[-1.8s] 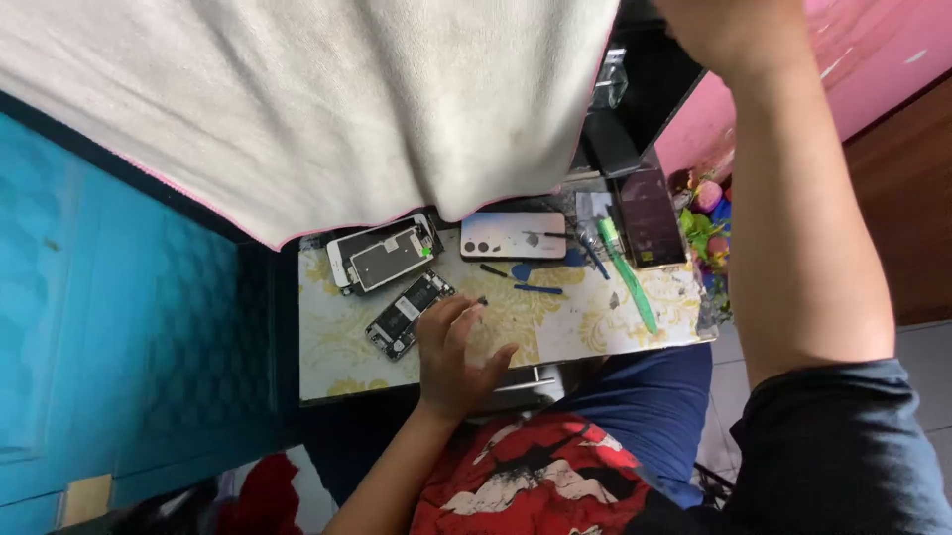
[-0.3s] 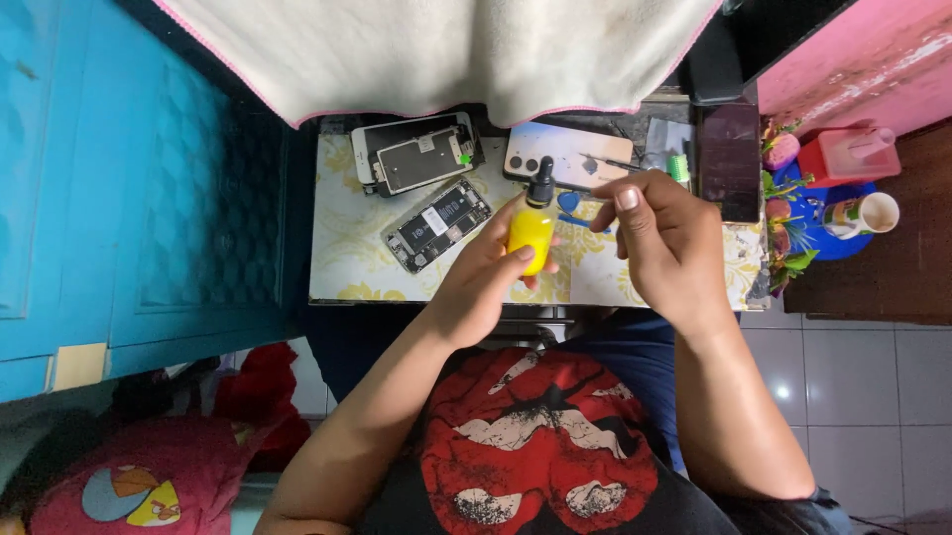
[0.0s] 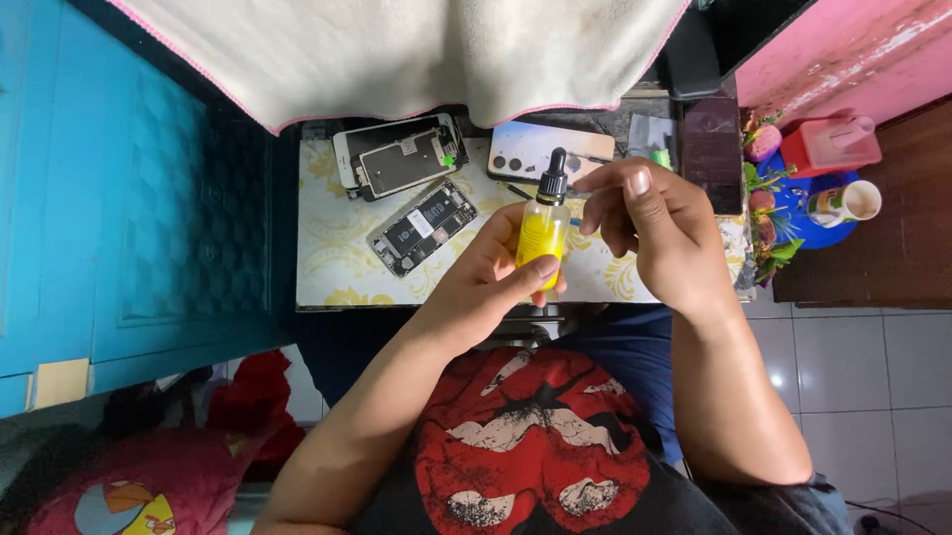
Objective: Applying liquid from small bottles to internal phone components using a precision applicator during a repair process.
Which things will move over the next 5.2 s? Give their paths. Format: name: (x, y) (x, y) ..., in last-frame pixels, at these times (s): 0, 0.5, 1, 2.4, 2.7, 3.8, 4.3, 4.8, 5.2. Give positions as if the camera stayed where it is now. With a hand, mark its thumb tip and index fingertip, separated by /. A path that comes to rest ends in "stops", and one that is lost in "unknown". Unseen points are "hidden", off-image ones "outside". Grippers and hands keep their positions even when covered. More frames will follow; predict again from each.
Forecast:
small bottle of yellow liquid: (543, 241) (541, 256) (540, 314) (525, 262) (526, 256) (532, 257) (541, 257) (550, 258) (553, 254)
black dropper cap with glass pipette: (553, 178) (569, 207) (566, 269) (544, 202) (544, 198) (589, 150) (609, 133) (629, 132) (632, 105)
left hand: (551, 269)/(560, 225) (542, 257)/(564, 231) (517, 246)/(556, 324) (481, 205)/(554, 260) (485, 206)/(554, 260) (494, 201)/(567, 257) (505, 201)/(575, 259) (511, 199)/(591, 258) (538, 212)/(601, 231)
right hand: (638, 171)/(583, 183) (560, 208)/(585, 228) (530, 283)/(546, 271) (538, 224)/(531, 157) (538, 231)/(537, 130) (601, 158)/(611, 108) (624, 136)/(636, 82) (645, 137)/(658, 77) (654, 110)/(664, 55)

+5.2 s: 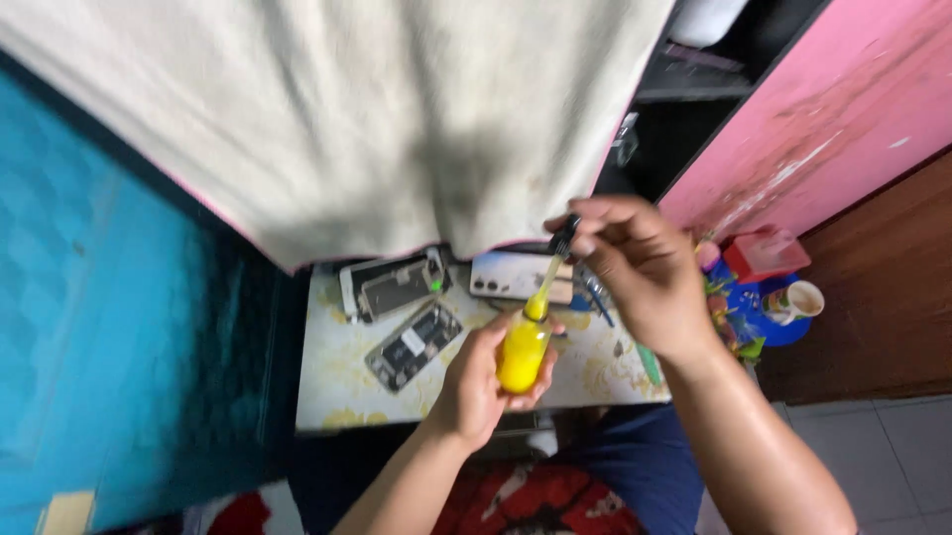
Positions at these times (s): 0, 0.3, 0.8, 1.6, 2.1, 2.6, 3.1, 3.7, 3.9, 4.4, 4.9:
small bottle of yellow liquid: (522, 354) (515, 343) (518, 356) (485, 369) stops
black dropper cap with glass pipette: (562, 239) (549, 249) (550, 283) (518, 326) (526, 321) (513, 328) (494, 340) (495, 339) (497, 337) (500, 335) (501, 345)
left hand: (506, 320)/(559, 332) (501, 319)/(549, 325) (505, 336)/(548, 337) (473, 361)/(507, 353) (468, 362)/(499, 351) (472, 360)/(500, 348) stops
right hand: (578, 242)/(577, 208) (566, 253)/(558, 218) (560, 274)/(550, 261) (528, 322)/(524, 312) (539, 312)/(535, 304) (520, 321)/(523, 319) (499, 332)/(498, 329) (501, 337)/(499, 317) (507, 331)/(503, 317) (504, 325)/(505, 324) (505, 336)/(507, 337)

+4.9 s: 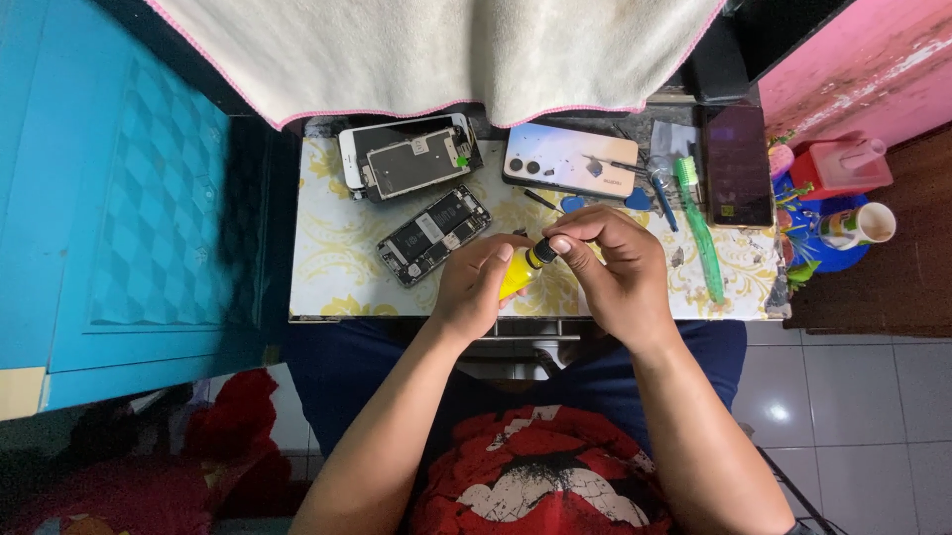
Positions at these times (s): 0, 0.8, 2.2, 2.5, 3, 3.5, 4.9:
small bottle of yellow liquid: (516, 272) (541, 271) (542, 273) (542, 273) (539, 271) (536, 270) (500, 266)
black dropper cap with glass pipette: (546, 250) (574, 253) (577, 253) (577, 253) (573, 250) (570, 250) (535, 196)
left hand: (509, 259)/(536, 252) (546, 252)/(551, 270) (544, 252)/(549, 274) (544, 250)/(549, 275) (541, 248)/(547, 267) (539, 246)/(546, 264) (486, 249)/(527, 242)
right hand: (553, 239)/(554, 240) (590, 249)/(584, 239) (589, 245)/(583, 233) (588, 246)/(582, 231) (585, 242)/(580, 230) (570, 242)/(570, 222) (535, 205)/(554, 171)

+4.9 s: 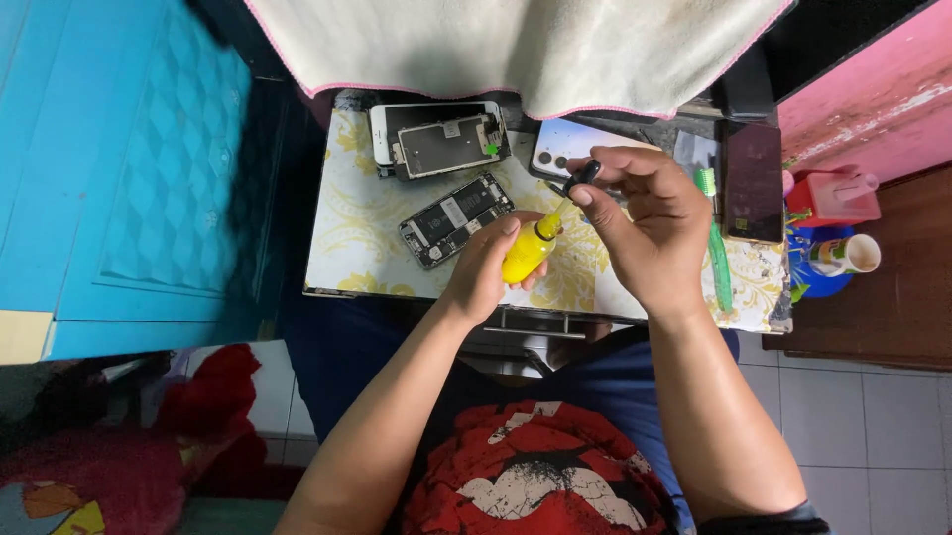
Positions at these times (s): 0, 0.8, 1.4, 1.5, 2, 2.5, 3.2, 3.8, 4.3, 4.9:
right hand: (578, 191)/(600, 159) (579, 191)/(603, 156) (584, 185)/(607, 151) (587, 186)/(613, 153) (585, 189)/(610, 159) (587, 184)/(611, 155) (583, 186)/(607, 159) (583, 188)/(604, 156) (587, 186)/(610, 158) (599, 181)/(603, 161)

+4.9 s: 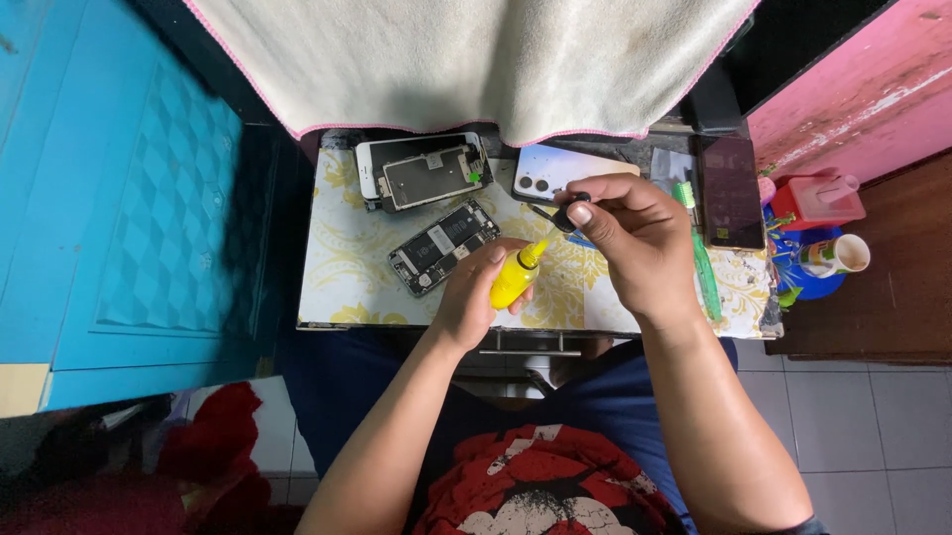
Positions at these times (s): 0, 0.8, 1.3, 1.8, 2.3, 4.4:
small bottle of yellow liquid: (515, 276) (513, 276) (541, 279) (553, 294) (543, 299) (614, 260)
black dropper cap with glass pipette: (568, 215) (553, 225) (561, 225) (566, 244) (563, 250) (680, 166)
left hand: (505, 263)/(538, 258) (502, 253)/(541, 253) (560, 220)/(561, 266) (569, 233)/(575, 284) (558, 238)/(569, 287) (595, 188)/(641, 261)
right hand: (573, 206)/(576, 187) (557, 215)/(559, 198) (573, 204)/(567, 209) (582, 222)/(571, 233) (568, 234)/(560, 223) (710, 113)/(693, 131)

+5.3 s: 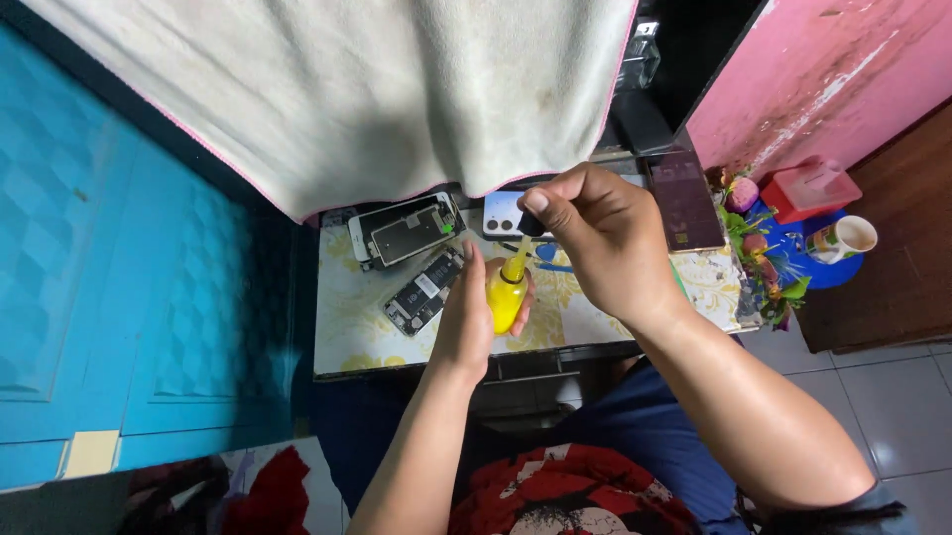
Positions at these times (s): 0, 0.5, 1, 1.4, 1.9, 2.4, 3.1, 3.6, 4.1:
black dropper cap with glass pipette: (531, 223) (535, 225) (541, 222) (536, 228) (537, 222) (540, 221) (554, 220) (558, 218) (574, 218)
left hand: (463, 240)/(535, 294) (464, 242)/(532, 294) (468, 244)/(535, 297) (466, 244)/(537, 295) (469, 245)/(537, 297) (467, 246)/(538, 296) (469, 248)/(537, 296) (467, 251)/(537, 301) (483, 258)/(534, 288)
right hand: (535, 191)/(534, 203) (542, 196)/(542, 208) (546, 193)/(545, 203) (532, 204)/(534, 208) (535, 197)/(542, 201) (542, 197)/(547, 189) (555, 198)/(567, 185) (558, 193)/(574, 192) (571, 180)/(598, 200)

